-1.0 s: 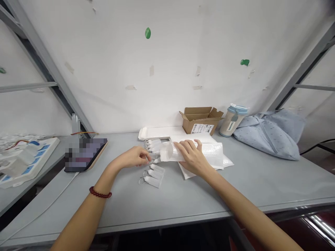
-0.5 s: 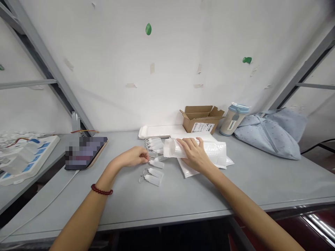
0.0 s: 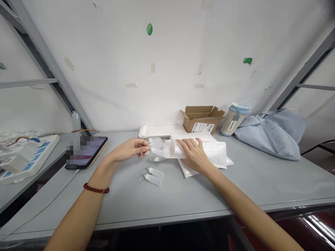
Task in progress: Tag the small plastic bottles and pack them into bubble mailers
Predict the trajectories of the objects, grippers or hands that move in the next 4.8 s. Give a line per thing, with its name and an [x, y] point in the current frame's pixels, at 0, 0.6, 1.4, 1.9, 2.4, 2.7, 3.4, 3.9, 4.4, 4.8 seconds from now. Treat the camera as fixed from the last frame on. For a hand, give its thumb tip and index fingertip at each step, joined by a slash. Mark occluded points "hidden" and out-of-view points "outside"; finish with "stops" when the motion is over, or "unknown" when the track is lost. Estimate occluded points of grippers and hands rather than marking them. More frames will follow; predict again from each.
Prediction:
small plastic bottle with ring: [156, 173] [156, 173] [160, 155] [166, 154] hidden hidden hidden hidden hidden hidden
small plastic bottle with ring: [153, 180] [153, 180] [153, 180] [153, 180] [153, 180] [156, 175] [162, 182] [163, 147] hidden hidden
left hand: [150, 149]/[147, 153] [160, 156]/[162, 155] [148, 156]/[147, 159] [169, 153]/[170, 157] [142, 184]/[147, 176] [147, 181]/[148, 179] [159, 185]/[164, 185] [159, 147]/[159, 147] [165, 149]/[166, 149] [168, 155]/[172, 164]

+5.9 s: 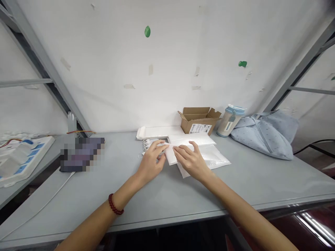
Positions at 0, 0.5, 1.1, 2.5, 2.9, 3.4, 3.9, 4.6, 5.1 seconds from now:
white bubble mailer: [191, 153] [203, 148] [206, 154] [206, 154] [206, 154] [206, 154] hidden hidden hidden
white bubble mailer: [161, 132] [161, 132] [164, 131] [172, 138] [176, 140] [182, 148] [193, 154] [201, 152] [196, 152]
small plastic bottle with ring: hidden hidden [159, 159] [159, 159] [159, 159] hidden hidden [160, 160] [161, 148]
left hand: [165, 153]/[171, 148] [183, 151]/[181, 159] [155, 134]/[156, 136] [161, 150]/[164, 148] [147, 137]/[151, 139] [159, 149]/[162, 147] [162, 148]/[160, 156] [151, 161]/[149, 165] [159, 146]/[163, 143]
right hand: [180, 154]/[172, 154] [188, 142]/[187, 139] [180, 154]/[181, 152] [183, 150]/[174, 144] [184, 150]/[173, 142] [177, 160]/[169, 145] [177, 159]/[174, 141] [184, 150]/[181, 140] [179, 153]/[177, 142]

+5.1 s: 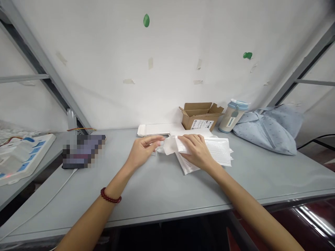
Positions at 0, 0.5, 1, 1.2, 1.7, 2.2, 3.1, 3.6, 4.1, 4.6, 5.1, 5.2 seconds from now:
white bubble mailer: [198, 149] [201, 149] [204, 148] [202, 149] [199, 150] [200, 149] [202, 149] [202, 150] [198, 150] [196, 151] [189, 149] [189, 149]
small plastic bottle with ring: hidden hidden hidden hidden [159, 147] [158, 147] [162, 144] [166, 146] [168, 147] hidden hidden hidden
left hand: [161, 143]/[164, 139] [158, 147]/[159, 150] [158, 143]/[157, 146] [164, 147]/[166, 149] [145, 144]/[145, 144] [150, 146]/[147, 150] [155, 136]/[153, 140] [158, 139]/[158, 143] [162, 142]/[164, 144] [170, 151]/[170, 156] [169, 147]/[166, 150] [167, 145]/[167, 147]
right hand: [181, 149]/[179, 138] [184, 147]/[182, 136] [184, 146]/[182, 137] [181, 149]/[178, 140] [181, 147]/[181, 136] [181, 146]/[183, 134] [182, 147]/[181, 136] [181, 148]/[181, 138] [179, 152]/[180, 141] [179, 155]/[178, 144] stops

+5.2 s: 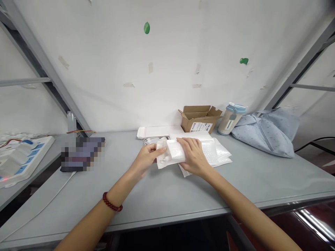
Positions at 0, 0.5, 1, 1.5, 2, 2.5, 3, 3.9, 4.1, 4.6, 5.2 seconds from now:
white bubble mailer: [188, 152] [189, 155] [190, 155] [190, 155] [189, 152] [197, 150] [197, 127] [195, 134] stops
white bubble mailer: [161, 131] [161, 131] [161, 131] [161, 131] [161, 131] [161, 131] [161, 131] [162, 131] [161, 131] [163, 128] [177, 141]
left hand: [167, 148]/[166, 150] [170, 153]/[168, 157] [175, 164]/[174, 161] [175, 169]/[177, 164] [171, 158]/[170, 159] [170, 158]/[178, 151] [180, 139]/[180, 144] [149, 136]/[150, 137] [149, 129]/[150, 130] [138, 131]/[139, 131] [153, 140]/[150, 133]
right hand: [179, 158]/[176, 140] [181, 160]/[175, 143] [184, 161]/[174, 146] [180, 162]/[171, 148] [177, 157]/[168, 151] [182, 155]/[177, 159] [192, 142]/[187, 137] [188, 146]/[186, 140] [188, 146]/[187, 140] [184, 145]/[191, 128] [187, 148]/[174, 138]

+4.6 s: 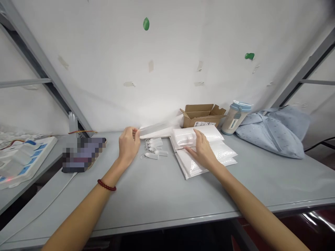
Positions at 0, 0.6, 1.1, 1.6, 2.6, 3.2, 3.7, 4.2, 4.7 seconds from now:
white bubble mailer: [164, 127] [179, 140] [194, 153] [198, 153] [198, 155] [198, 156] stops
small plastic bottle with ring: hidden hidden hidden [156, 145] [163, 146] hidden hidden hidden hidden
small plastic bottle with ring: hidden hidden hidden hidden hidden [156, 141] [153, 139] [165, 150] [170, 150]
left hand: [139, 131]/[139, 131] [154, 140]/[151, 133] [173, 153]/[167, 163] [151, 148]/[151, 145] [162, 147]/[166, 146] [148, 143]/[150, 143] [143, 139]/[146, 140] [162, 149]/[164, 151] [168, 152]/[165, 153]
right hand: [186, 145]/[193, 127] [190, 148]/[175, 138] [178, 165]/[175, 142] [181, 155]/[179, 142] [180, 159]/[176, 145] [180, 158]/[177, 145] [179, 158]/[177, 145] [180, 158]/[177, 147] [183, 159]/[177, 146]

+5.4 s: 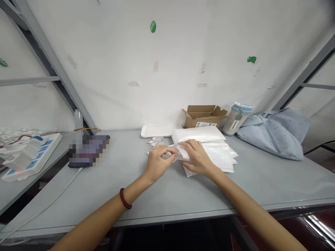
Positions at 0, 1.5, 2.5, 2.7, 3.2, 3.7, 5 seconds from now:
white bubble mailer: [202, 156] [206, 146] [203, 154] [202, 154] [202, 154] [202, 154] hidden
white bubble mailer: [161, 131] [161, 131] [161, 131] [161, 131] [163, 131] [166, 129] [193, 161]
left hand: [174, 154]/[177, 156] [179, 158]/[180, 144] [173, 150]/[174, 157] [148, 134]/[150, 135] [148, 134]/[148, 137] [141, 128]/[141, 131] [168, 157]/[166, 159]
right hand: [184, 160]/[178, 146] [193, 150]/[181, 146] [186, 148]/[189, 149] [188, 146]/[193, 148] [190, 145]/[193, 146] [191, 144]/[194, 145] [180, 176]/[172, 151]

